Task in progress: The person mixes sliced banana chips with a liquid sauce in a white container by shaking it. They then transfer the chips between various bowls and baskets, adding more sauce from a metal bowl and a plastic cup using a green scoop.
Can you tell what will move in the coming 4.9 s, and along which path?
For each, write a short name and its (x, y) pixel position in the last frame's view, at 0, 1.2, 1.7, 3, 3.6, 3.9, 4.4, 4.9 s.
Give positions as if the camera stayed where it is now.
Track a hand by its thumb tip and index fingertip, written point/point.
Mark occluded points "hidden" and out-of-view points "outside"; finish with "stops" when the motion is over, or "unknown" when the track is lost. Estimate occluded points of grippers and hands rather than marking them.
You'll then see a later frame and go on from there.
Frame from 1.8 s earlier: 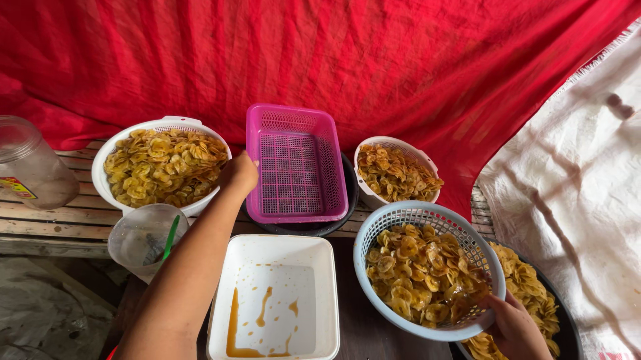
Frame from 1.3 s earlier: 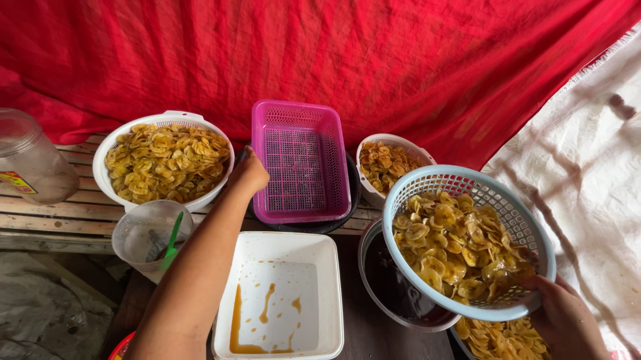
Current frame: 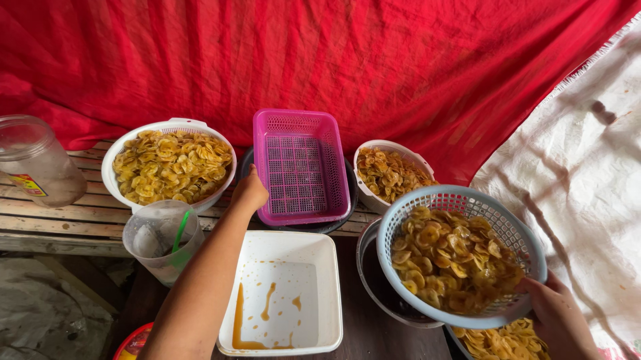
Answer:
pink rectangular plastic basket: (299, 168) (289, 172) (295, 171) (140, 278) stops
light blue round colander: (462, 256) (311, 107) (310, 111) (271, 104) (69, 121) (26, 140) (1, 173) outside
stainless steel bowl: (393, 280) (393, 280) (393, 280) (412, 273) (424, 247) (401, 208) (253, 181) (197, 177)
batch of sauce-coated banana chips: (453, 260) (292, 163) (293, 197) stops
left hand: (260, 192)/(251, 163) (267, 183)/(251, 160) (263, 188)/(252, 160) (214, 135)/(223, 135) (35, 184)/(42, 176) (3, 209)/(6, 202) outside outside
right hand: (522, 281)/(521, 267) (335, 143)/(334, 104) (346, 154)/(335, 124) (448, 288)/(451, 295) (465, 271)/(464, 270) (455, 220)/(452, 222) (329, 175)/(325, 174) (287, 163)/(281, 160)

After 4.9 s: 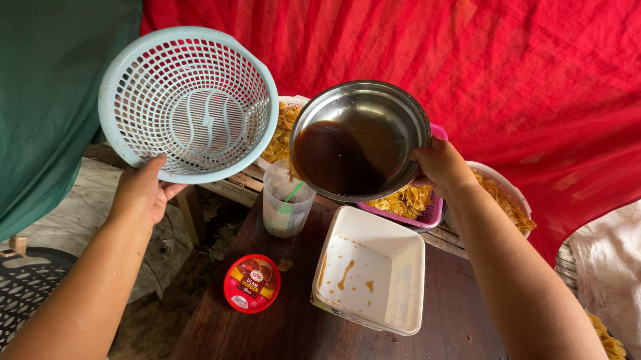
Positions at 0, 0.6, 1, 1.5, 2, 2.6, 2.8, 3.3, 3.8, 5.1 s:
light blue round colander: (188, 105) (188, 111) (192, 112) (191, 110) (185, 116) (165, 114) (163, 111) (161, 103) (306, 84) (495, 285)
stainless steel bowl: (361, 141) (360, 133) (360, 124) (351, 109) (340, 100) (295, 131) (293, 137) (296, 140) (427, 178) (433, 290)
left hand: (162, 156)/(163, 148) (161, 161)/(163, 153) (163, 162)/(165, 154) (163, 161)/(166, 153) (159, 168)/(164, 162) (151, 166)/(158, 159) (146, 166)/(152, 159) (146, 161)/(151, 155) (252, 131)/(257, 121) (450, 255)/(430, 208)
right hand: (412, 153)/(405, 150) (412, 144)/(405, 137) (412, 134)/(406, 126) (404, 126)/(401, 113) (397, 132)/(410, 98) (378, 175)/(384, 134) (374, 184)/(378, 144) (375, 187)/(384, 148) (476, 225)/(475, 215) outside

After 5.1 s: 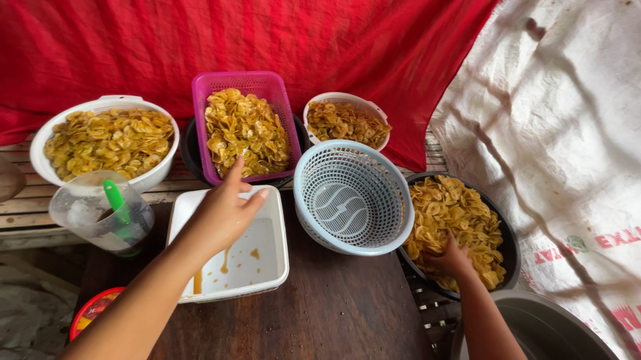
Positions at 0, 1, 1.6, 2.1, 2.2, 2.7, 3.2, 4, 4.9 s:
handful of banana chips: hidden (440, 236) (455, 190) (234, 250) (232, 260) stops
left hand: (265, 196)/(237, 160) (180, 254)/(168, 229) (177, 252)/(167, 230) (180, 247)/(172, 226) stops
right hand: (421, 257)/(451, 231) (435, 239)/(448, 229) (445, 179)/(443, 178) (219, 265)/(218, 217) (218, 264)/(216, 216) (428, 152)/(433, 145) (419, 217)/(427, 205) (421, 230)/(440, 215) (412, 230)/(435, 220)

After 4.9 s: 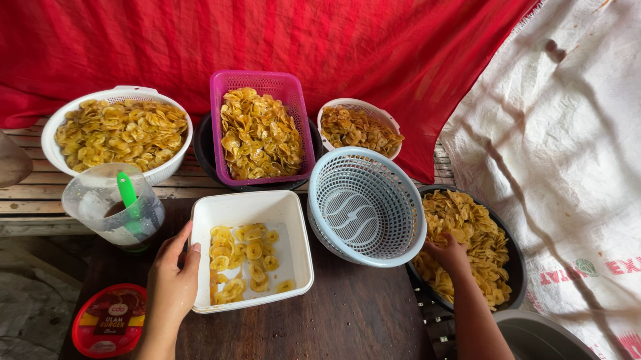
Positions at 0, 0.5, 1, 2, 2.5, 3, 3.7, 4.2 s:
white square plastic container: (250, 250) (251, 252) (251, 251) (250, 250) (246, 251) (247, 252) (235, 245) (235, 246)
handful of banana chips: (444, 237) (438, 237) (442, 234) (334, 194) (250, 258) stops
left hand: (197, 247)/(189, 223) (197, 247)/(189, 224) (198, 247)/(190, 223) (194, 247)/(187, 225) (195, 247)/(189, 224) (197, 247)/(189, 223) (183, 248)/(175, 229) (182, 250)/(174, 230)
right hand: (421, 243)/(444, 234) (420, 241)/(446, 233) (429, 241)/(443, 229) (322, 194)/(319, 179) (328, 208)/(325, 197) (465, 254)/(506, 258) (453, 254)/(491, 251) (442, 250)/(476, 237)

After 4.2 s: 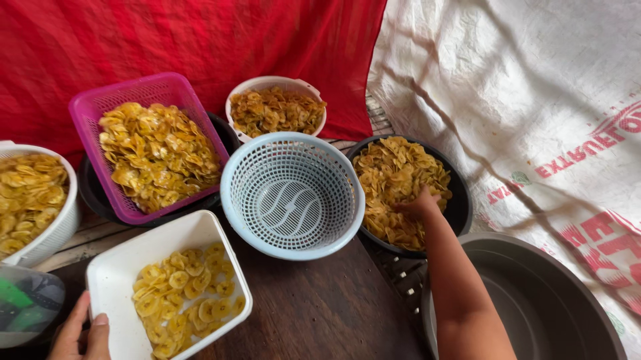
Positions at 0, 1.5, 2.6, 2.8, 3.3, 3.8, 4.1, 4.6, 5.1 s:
white square plastic container: (168, 288) (184, 285) (191, 282) stops
translucent plastic measuring cup: (28, 303) (28, 303) (29, 286) (41, 285) (68, 275) (81, 267) (79, 270) (87, 274) (82, 279)
green plastic scoop: (18, 300) (18, 300) (18, 300) (10, 290) (63, 289) (79, 278) (86, 277) (102, 264) (185, 238)
handful of banana chips: (413, 197) (400, 158) (116, 345) hidden hidden hidden hidden hidden hidden
left hand: (103, 318)/(86, 299) (101, 315)/(83, 296) outside outside outside outside outside outside outside
right hand: (393, 207)/(421, 182) (388, 163)/(394, 147) (4, 314)/outside outside (26, 290)/(21, 287) (38, 298)/(25, 290) (39, 297)/(30, 293) (106, 254)/(102, 255) (199, 231)/(194, 230)

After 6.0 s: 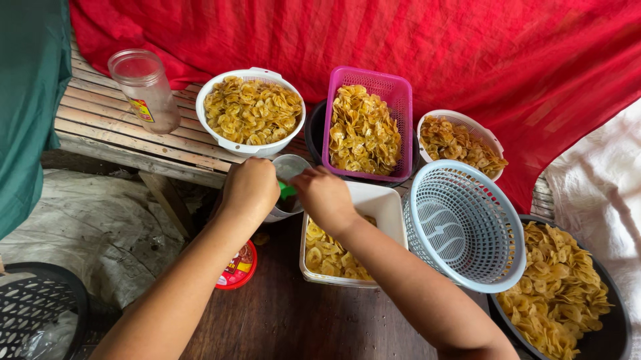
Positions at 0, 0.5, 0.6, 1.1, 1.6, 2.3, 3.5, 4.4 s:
translucent plastic measuring cup: (286, 186) (287, 185) (287, 186) (285, 186) (286, 187) (283, 186) (274, 190) (245, 172)
green plastic scoop: (286, 190) (297, 188) (299, 189) (349, 187) (366, 205) (285, 191) (373, 207) (245, 167)
left hand: (269, 180)/(264, 181) (269, 177)/(263, 181) (269, 177)/(264, 181) (268, 170)/(261, 178) (268, 171)/(262, 178) (267, 174)/(261, 180) (249, 172)/(244, 177) (221, 147)/(216, 161)
right hand: (296, 187)/(290, 183) (321, 182)/(318, 178) (330, 183)/(327, 182) (400, 188)/(393, 188) (404, 220)/(401, 210) (295, 182)/(295, 178) (411, 223)/(410, 213) (396, 242)/(401, 225)

